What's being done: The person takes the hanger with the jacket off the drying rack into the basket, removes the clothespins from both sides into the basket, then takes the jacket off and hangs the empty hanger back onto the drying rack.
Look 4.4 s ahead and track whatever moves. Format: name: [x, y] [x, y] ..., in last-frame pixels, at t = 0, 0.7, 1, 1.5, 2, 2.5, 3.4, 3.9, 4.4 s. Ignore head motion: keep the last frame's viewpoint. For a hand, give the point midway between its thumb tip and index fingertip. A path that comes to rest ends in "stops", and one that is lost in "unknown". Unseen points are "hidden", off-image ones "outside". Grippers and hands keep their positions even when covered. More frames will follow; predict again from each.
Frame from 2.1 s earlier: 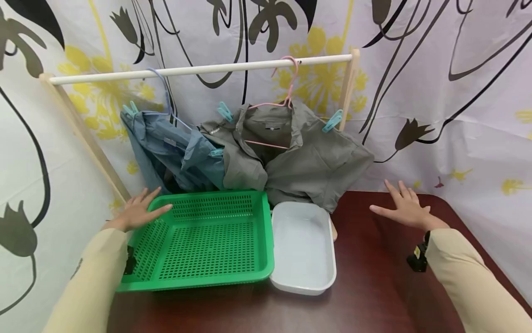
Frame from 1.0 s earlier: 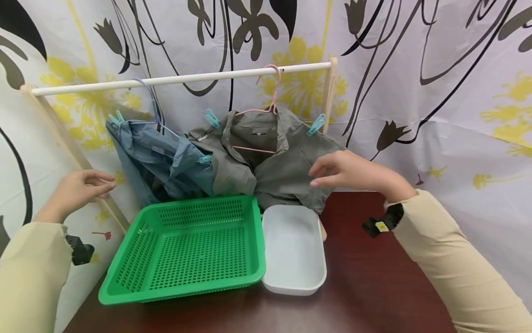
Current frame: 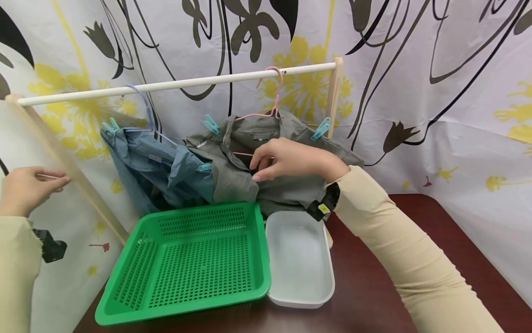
right hand: [257, 176] [240, 177] [234, 173] [223, 172] [200, 176] [217, 164] [231, 159] [252, 173] [230, 169]

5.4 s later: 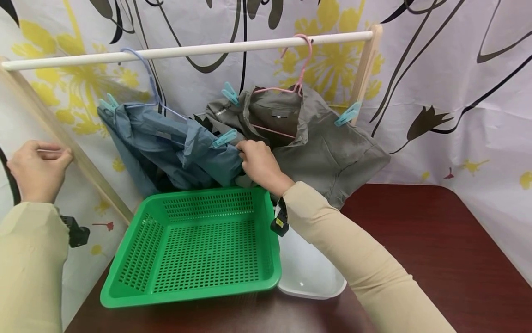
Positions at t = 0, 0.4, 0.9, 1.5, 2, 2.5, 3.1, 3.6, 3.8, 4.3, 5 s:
blue jacket: [169, 150] [167, 148] [169, 141] [170, 155] [173, 172] [180, 199] [190, 210] stops
light blue hanger: [160, 105] [153, 97] [158, 76] [160, 89] [170, 118] [181, 158] [193, 190] [196, 196] stops
teal clothespin: [224, 139] [225, 129] [240, 114] [250, 128] [260, 156] [258, 189] [252, 212] [251, 216] [251, 216] [250, 216] [254, 207]
teal clothespin: [109, 104] [98, 101] [94, 87] [85, 103] [91, 135] [107, 183] [130, 217] [135, 221] stops
left hand: [70, 148] [69, 148] [71, 148] [77, 128] [83, 150] [94, 196] [120, 231] [124, 235] stops
right hand: [241, 151] [244, 141] [259, 128] [268, 143] [276, 166] [274, 197] [270, 220] [268, 224] [268, 218] [263, 211] [270, 205]

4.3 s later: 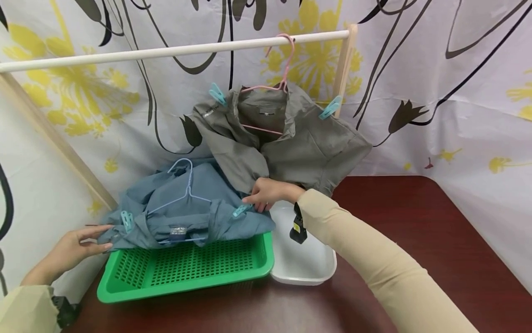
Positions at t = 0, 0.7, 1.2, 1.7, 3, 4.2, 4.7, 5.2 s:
teal clothespin: [242, 210] [245, 201] [266, 206] [278, 210] [290, 236] [292, 241] stops
right hand: [254, 205] [260, 199] [284, 200] [294, 205] [297, 230] [296, 218] [283, 211] [267, 209]

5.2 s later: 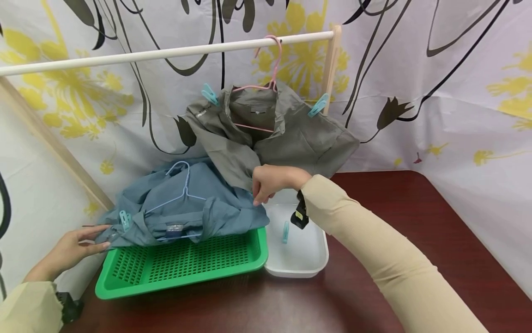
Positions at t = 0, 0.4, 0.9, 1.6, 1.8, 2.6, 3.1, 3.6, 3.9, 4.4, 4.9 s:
blue jacket: [181, 205] [181, 206] [181, 205] [181, 205] [179, 207] [177, 214] [175, 215] [173, 215] [171, 214] [166, 215] [183, 193]
right hand: [260, 205] [243, 204] [225, 204] [200, 208] [194, 208] [174, 208] [159, 206] [146, 200] [141, 194] [136, 203] [131, 212]

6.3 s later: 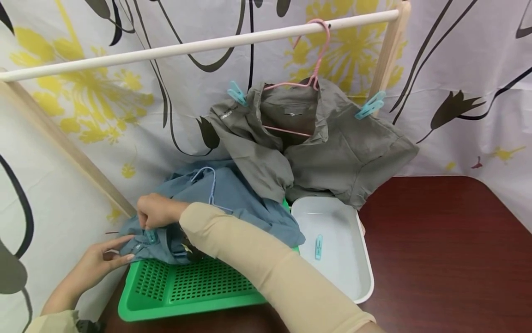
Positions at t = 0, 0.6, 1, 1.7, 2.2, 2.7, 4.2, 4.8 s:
blue jacket: [208, 201] [209, 198] [207, 199] [202, 218] [199, 218] [201, 215] stops
teal clothespin: [151, 235] [149, 231] [155, 231] [186, 219] [222, 203] [255, 199] [318, 222] [331, 239]
right hand: [155, 227] [150, 223] [154, 224] [187, 211] [224, 193] [259, 188] [321, 211] [334, 228]

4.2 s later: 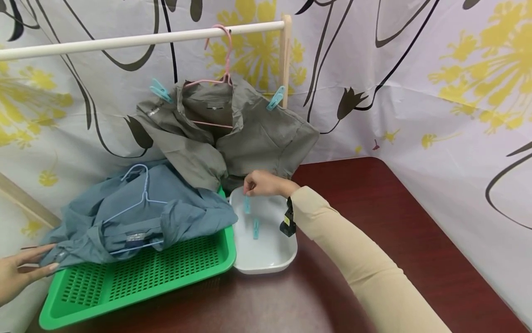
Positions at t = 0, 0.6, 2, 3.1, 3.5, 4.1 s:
teal clothespin: [248, 203] [262, 219] [266, 226] stops
right hand: [251, 195] [266, 209] [268, 219] [263, 207] [256, 200] [230, 195]

